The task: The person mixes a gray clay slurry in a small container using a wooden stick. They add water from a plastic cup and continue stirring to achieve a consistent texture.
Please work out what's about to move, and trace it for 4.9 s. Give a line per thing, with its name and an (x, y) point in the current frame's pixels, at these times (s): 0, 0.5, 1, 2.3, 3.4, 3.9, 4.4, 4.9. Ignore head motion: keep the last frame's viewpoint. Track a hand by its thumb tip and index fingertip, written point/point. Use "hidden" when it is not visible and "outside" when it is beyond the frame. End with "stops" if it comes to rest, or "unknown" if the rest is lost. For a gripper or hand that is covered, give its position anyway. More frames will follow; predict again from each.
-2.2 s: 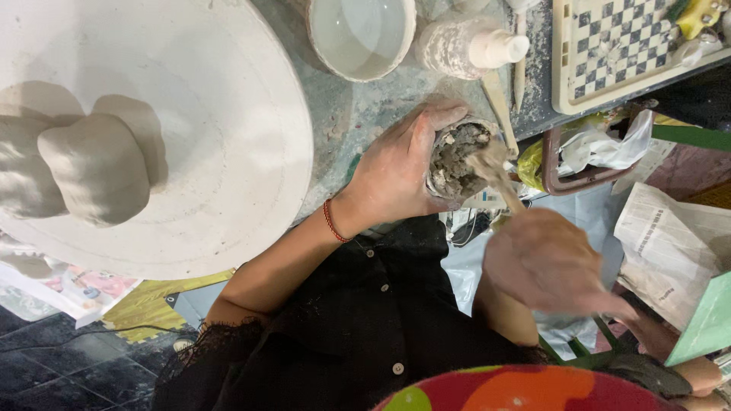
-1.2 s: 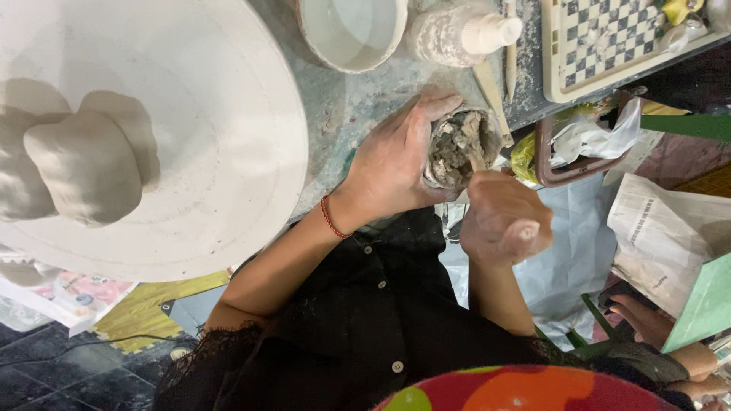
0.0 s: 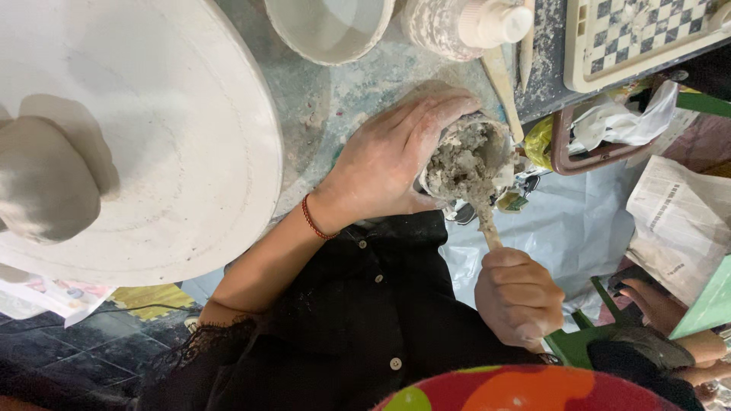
wooden stirring stick: (491, 236) (520, 193) (503, 189) (548, 224) (558, 192) (558, 223) (498, 225) (542, 172)
left hand: (442, 214)/(466, 100) (451, 208)/(464, 98) (448, 207)/(467, 100) (447, 207)/(463, 101) (453, 206)/(468, 98) (447, 206)/(467, 100) (456, 206)/(465, 105) (458, 208)/(456, 100)
right hand: (528, 328)/(514, 314) (638, 243)/(585, 251) (587, 246)/(558, 235) (652, 315)/(607, 294) (689, 233)/(641, 244) (570, 236)/(565, 217) (471, 225)/(487, 211) (572, 156)/(546, 165)

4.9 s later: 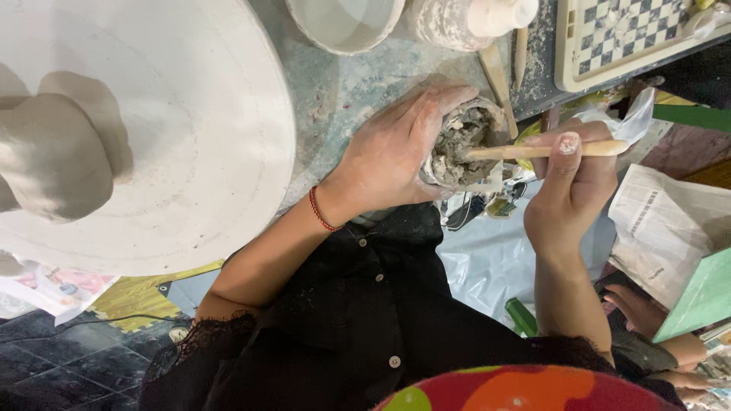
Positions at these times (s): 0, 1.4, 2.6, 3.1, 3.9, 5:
small container of gray clay: (465, 144) (431, 138) (428, 136) (427, 133) stops
wooden stirring stick: (541, 151) (503, 143) stops
clear plastic water cup: hidden outside (577, 9) (611, 33) (639, 48) (654, 40)
left hand: (460, 195)/(459, 86) (432, 189)/(403, 94) (441, 179)/(407, 83) stops
right hand: (568, 140)/(543, 150) outside (680, 100)/(662, 72) (724, 127)/(729, 104) outside outside

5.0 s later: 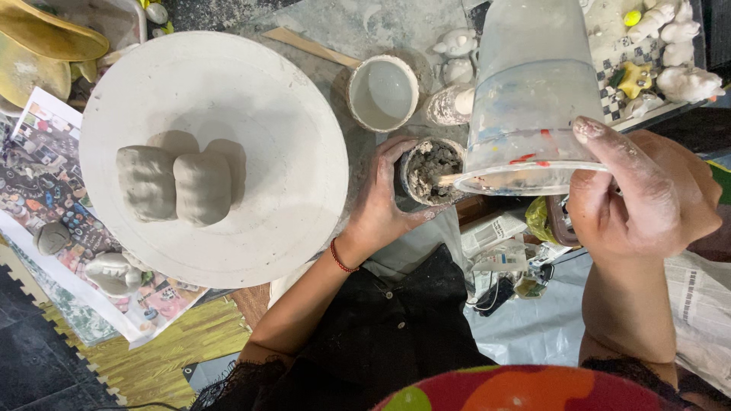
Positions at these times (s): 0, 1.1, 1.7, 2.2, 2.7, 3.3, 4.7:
small container of gray clay: (432, 174) (435, 175) (431, 170) (428, 167) stops
wooden stirring stick: (485, 180) (485, 180) (485, 180) (455, 198) (480, 186) (463, 213) (483, 184)
clear plastic water cup: (535, 100) outside outside outside hidden hidden hidden
left hand: (443, 212)/(411, 142) (436, 218)/(418, 141) (439, 210)/(415, 134) (432, 210)/(413, 129) stops
right hand: (596, 147)/(590, 121) outside (578, 181)/(550, 159) (461, 211)/(444, 197) (490, 199)/(489, 188) (499, 254)/(476, 230) (544, 175)/(528, 192)

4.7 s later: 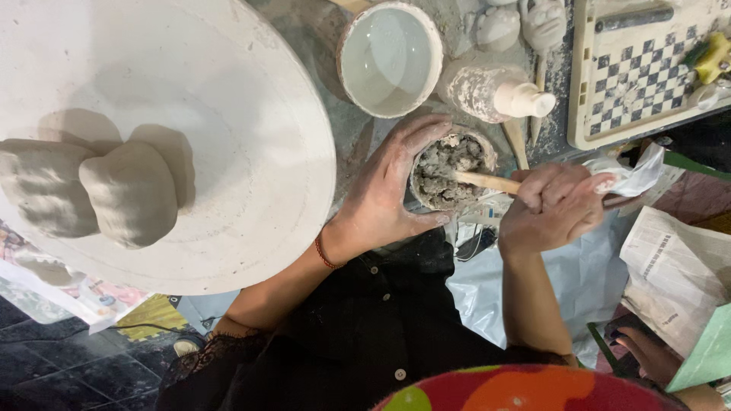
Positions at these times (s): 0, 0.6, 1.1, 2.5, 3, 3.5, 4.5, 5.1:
wooden stirring stick: (509, 186) (484, 195) (512, 169) (487, 210) (493, 213) (529, 220) (508, 204) (522, 216)
left hand: (455, 221)/(445, 127) (456, 218)/(448, 124) (455, 221)/(450, 128) (448, 226)/(454, 130) (449, 227)/(454, 132) (459, 221)/(421, 142) (447, 223)/(449, 130) (448, 227)/(445, 123)
right hand: (589, 191)/(562, 206) (476, 285)/(501, 258) (567, 161)/(556, 205) (501, 199)/(492, 225) (509, 204)/(502, 226) (543, 231)/(558, 222) (527, 215)/(528, 208) (543, 246)/(555, 228)

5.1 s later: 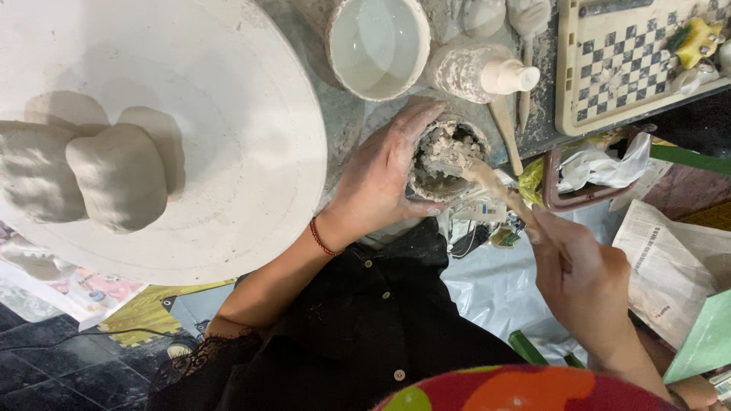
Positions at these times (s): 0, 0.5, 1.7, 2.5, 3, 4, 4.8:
small container of gray clay: (448, 160) (448, 162) (441, 171) (444, 171) (443, 170) (443, 175) (448, 174)
wooden stirring stick: (514, 202) (481, 147) (455, 161) (473, 169) (517, 187) (472, 201) (508, 208)
left hand: (442, 214)/(438, 108) (442, 207)/(439, 112) (435, 214)/(443, 124) (433, 216)/(441, 123) (438, 216)/(436, 120) (439, 219)/(440, 128) (436, 222)/(449, 123)
right hand: (535, 231)/(546, 211) (496, 162)/(505, 165) (472, 153)/(485, 160) (490, 151)/(508, 160) (547, 192)/(556, 192) (482, 222)/(485, 208) (515, 226)/(511, 210)

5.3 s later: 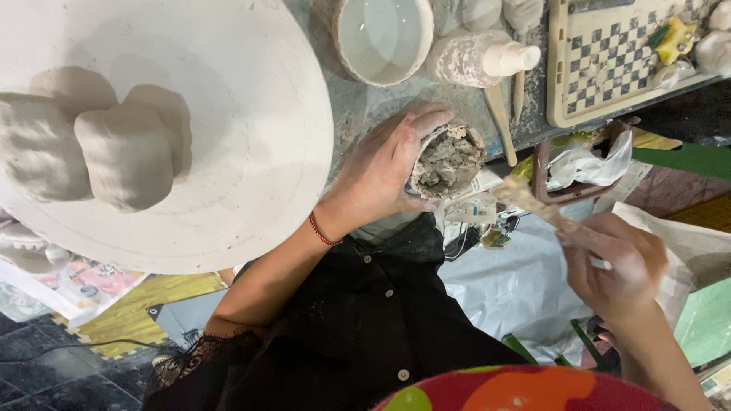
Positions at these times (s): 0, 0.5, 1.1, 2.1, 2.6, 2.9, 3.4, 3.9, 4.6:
wooden stirring stick: (551, 216) (484, 190) (521, 203) (486, 169) (486, 167) (483, 164) (478, 190) (471, 192) (471, 180)
left hand: (437, 210)/(446, 113) (425, 211)/(441, 118) (429, 204)/(439, 112) (426, 213)/(445, 118) (425, 210)/(452, 120) (426, 212)/(451, 117) (426, 209)/(444, 113) (432, 209)/(442, 114) (432, 209)/(431, 111)
right hand: (568, 232)/(575, 228) (503, 210)/(495, 198) (513, 204)/(512, 202) (519, 206)/(503, 194) (504, 169)/(514, 173) (504, 165)/(527, 177) (492, 182)/(490, 201) (486, 190)/(486, 199) (495, 211)/(494, 191)

